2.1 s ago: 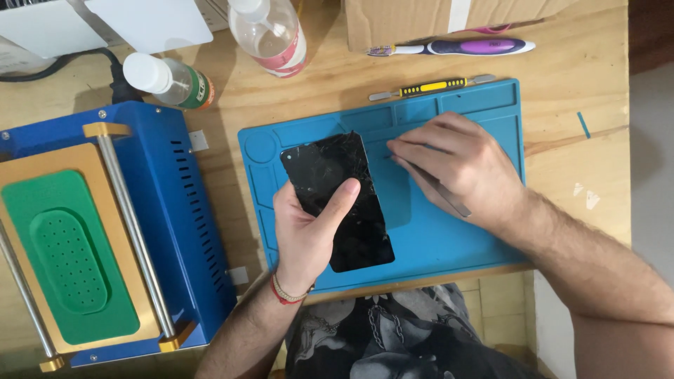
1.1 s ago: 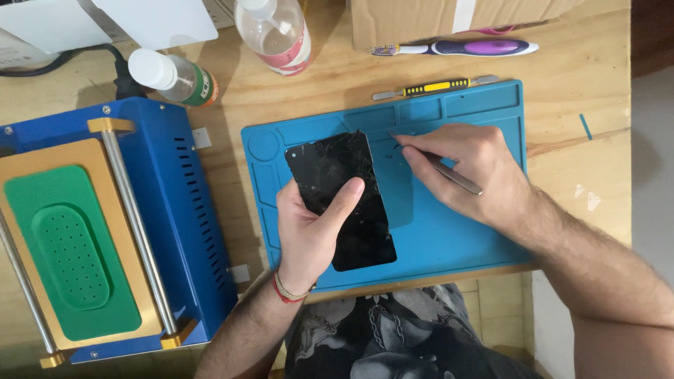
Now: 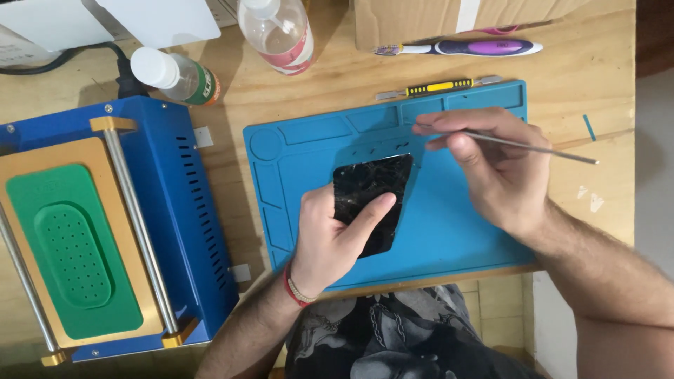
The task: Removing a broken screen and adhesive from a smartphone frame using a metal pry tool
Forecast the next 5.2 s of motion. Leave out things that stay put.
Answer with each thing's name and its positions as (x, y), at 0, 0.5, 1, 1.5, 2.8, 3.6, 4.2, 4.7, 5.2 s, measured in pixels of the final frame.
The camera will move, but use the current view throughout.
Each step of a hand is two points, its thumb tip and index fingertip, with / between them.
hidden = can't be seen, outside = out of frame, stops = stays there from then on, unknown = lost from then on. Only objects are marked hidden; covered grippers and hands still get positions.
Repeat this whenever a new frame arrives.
black smartphone with cracked screen: (370, 202) (373, 210) (390, 227) (346, 144) (332, 149) (333, 152) (341, 157) (355, 165) (357, 167)
silver metal scalpel-like pry tool: (508, 143) (515, 140) (463, 157) (473, 163) (490, 122) (492, 161) (493, 168) (489, 171) (491, 195)
left hand: (388, 196)/(375, 211) (391, 198)/(381, 200) (401, 232)/(397, 215) (376, 222)/(344, 154) (381, 202)/(324, 132) (377, 198)/(314, 130) (379, 197)/(328, 133) (389, 205)/(349, 139) (389, 204)/(357, 142)
right hand: (453, 141)/(437, 126) (470, 132)/(447, 137) (417, 175)/(418, 176) (420, 195)/(434, 194) (449, 153)/(448, 134) (425, 194)/(437, 179) (424, 196)/(426, 190) (422, 204)/(422, 201) (429, 208)/(424, 214)

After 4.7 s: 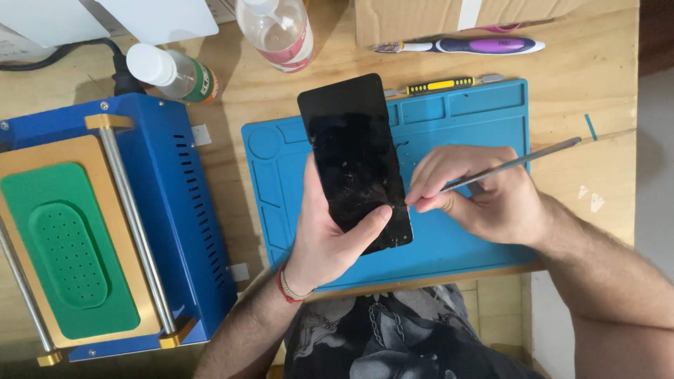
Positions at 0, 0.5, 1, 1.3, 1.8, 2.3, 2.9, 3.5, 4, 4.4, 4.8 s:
silver metal scalpel-like pry tool: (491, 172) (492, 195) (489, 207) (486, 212) (484, 201) (486, 195) (486, 194) (483, 195) (485, 198) (485, 202) (484, 204)
right hand: (422, 205)/(422, 201) (430, 209)/(425, 214) (430, 210)/(419, 221) stops

